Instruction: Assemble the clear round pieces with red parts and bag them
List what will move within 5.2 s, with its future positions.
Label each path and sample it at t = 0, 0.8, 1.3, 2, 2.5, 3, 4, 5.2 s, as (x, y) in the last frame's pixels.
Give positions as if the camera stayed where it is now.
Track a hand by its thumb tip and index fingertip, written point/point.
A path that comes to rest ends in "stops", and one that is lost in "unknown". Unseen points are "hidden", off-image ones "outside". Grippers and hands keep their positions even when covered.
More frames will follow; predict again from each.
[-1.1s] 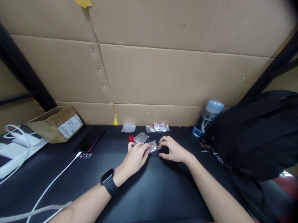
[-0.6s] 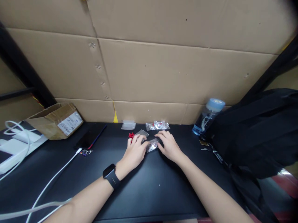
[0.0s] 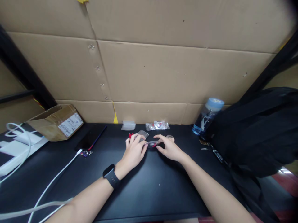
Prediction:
small clear bag with assembled piece: (153, 144) (177, 130) (172, 126) stops
empty small clear plastic bag: (143, 134) (143, 135) (148, 140) (153, 145) stops
clear round piece: (170, 138) (170, 138) (170, 138) (170, 138) (169, 136) (157, 139) (151, 144) (154, 150)
small red part: hidden hidden hidden hidden (134, 138) (146, 140) (148, 142) (155, 148)
left hand: (146, 144)/(147, 145) (145, 148)/(148, 141) (147, 150)/(150, 142) (132, 142)/(131, 142) (132, 139)/(131, 142) (144, 141)/(145, 140) (147, 142)/(149, 143) (153, 151)/(154, 145)
right hand: (157, 146)/(154, 139) (183, 131)/(182, 128) (174, 133)/(173, 129) (169, 141)/(167, 137) (168, 138)/(167, 134) (157, 144)/(156, 136) (150, 153)/(153, 139) (157, 145)/(156, 149)

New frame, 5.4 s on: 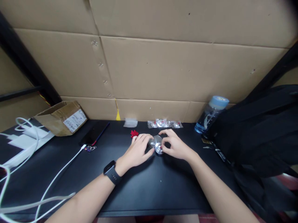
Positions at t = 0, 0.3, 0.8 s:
clear round piece: (159, 148) (162, 154) (162, 155)
small red part: (161, 147) (163, 152) (164, 151)
left hand: (153, 149)/(155, 141) (151, 144)/(154, 138) (149, 141)/(151, 138)
right hand: (162, 147)/(163, 149) (163, 150)/(166, 152) (161, 141)/(156, 139)

